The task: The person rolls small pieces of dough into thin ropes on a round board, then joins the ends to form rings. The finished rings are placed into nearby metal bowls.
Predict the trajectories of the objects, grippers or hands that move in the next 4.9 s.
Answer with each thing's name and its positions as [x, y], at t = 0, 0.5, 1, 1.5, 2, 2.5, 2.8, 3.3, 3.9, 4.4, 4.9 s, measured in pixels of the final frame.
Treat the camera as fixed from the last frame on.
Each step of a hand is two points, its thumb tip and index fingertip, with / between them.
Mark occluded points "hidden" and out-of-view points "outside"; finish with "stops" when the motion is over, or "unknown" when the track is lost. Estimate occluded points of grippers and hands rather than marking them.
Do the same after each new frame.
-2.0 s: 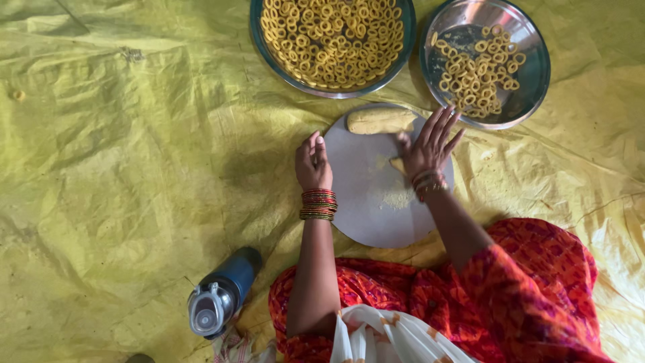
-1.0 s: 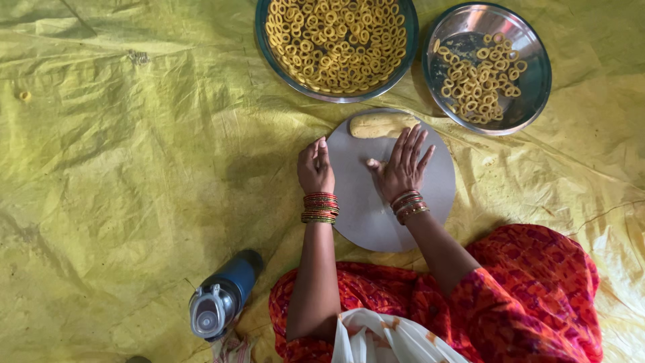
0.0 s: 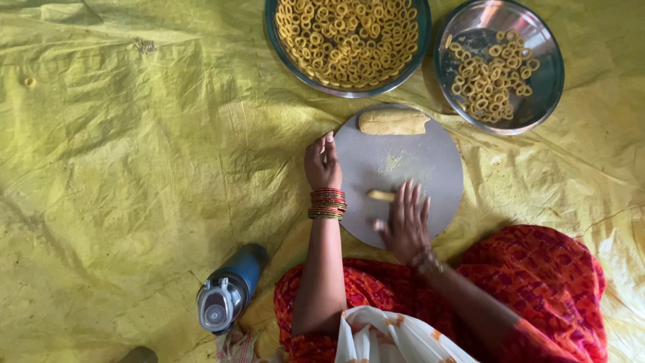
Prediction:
long yellow dough rope: [389, 197] [386, 210] [385, 183] [396, 198] [390, 208] [383, 213] [386, 206] [395, 192] [424, 196] hidden hidden
short yellow dough piece: hidden hidden hidden hidden hidden hidden hidden hidden [377, 177] [384, 176] [398, 143]
left hand: [329, 137]/[330, 133] [327, 137]/[330, 134] [326, 137]/[328, 134] [324, 137]/[325, 132] [321, 137]/[320, 130] [320, 135]/[320, 129] [320, 133]/[320, 129] [395, 183]/[391, 174] [389, 180]/[388, 179] [374, 157]/[371, 152] [356, 142]/[357, 148]
right hand: [373, 219]/[403, 183] [366, 247]/[396, 205] [367, 197]/[403, 160] [344, 205]/[364, 165] [344, 231]/[359, 190] [356, 247]/[352, 209] [400, 205]/[395, 198] [396, 199]/[400, 188] [428, 186]/[420, 180] [382, 182]/[381, 167] [388, 176]/[393, 161]

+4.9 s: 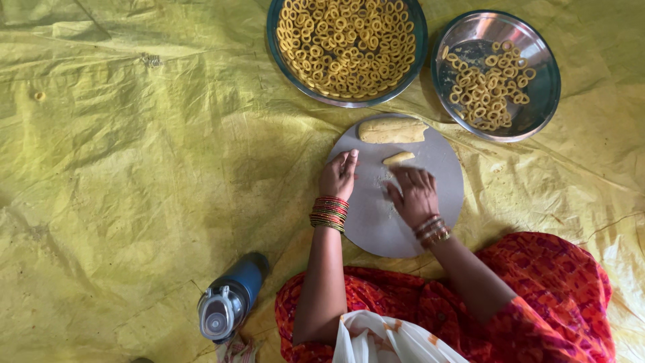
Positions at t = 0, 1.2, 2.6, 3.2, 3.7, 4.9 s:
long yellow dough rope: hidden [403, 212] [384, 196] [393, 210] [389, 222] [399, 177]
left hand: [355, 150]/[356, 156] [349, 152]/[352, 155] [338, 147]/[346, 148] [306, 144]/[317, 140] [303, 144]/[314, 140] [313, 144]/[324, 144]
right hand: [388, 182]/[392, 168] [366, 239]/[395, 202] [341, 214]/[355, 173] [358, 250]/[365, 202] [369, 263]/[379, 215] [385, 172]/[417, 141]

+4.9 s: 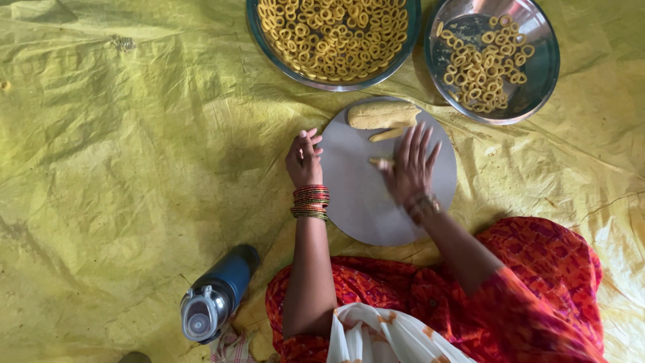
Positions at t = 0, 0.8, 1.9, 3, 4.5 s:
long yellow dough rope: [391, 164] [398, 177] [393, 175] [378, 196] [385, 195]
right hand: [377, 159]/[410, 127] [378, 192]/[417, 157] [363, 167]/[399, 136] [338, 199]/[360, 161] [369, 234]/[398, 194]

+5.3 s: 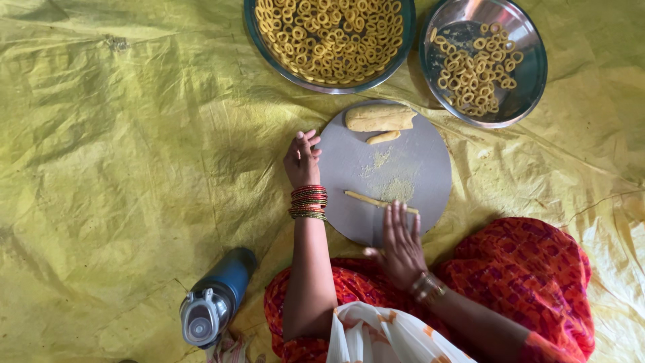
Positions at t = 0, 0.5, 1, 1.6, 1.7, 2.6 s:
long yellow dough rope: [381, 203] [375, 201] [376, 190] [386, 164] [382, 173] [364, 195]
right hand: [365, 246]/[391, 203] [348, 234]/[377, 194] [350, 209]/[382, 175] [396, 154]/[433, 130] [389, 179]/[421, 150] [356, 233]/[383, 191]

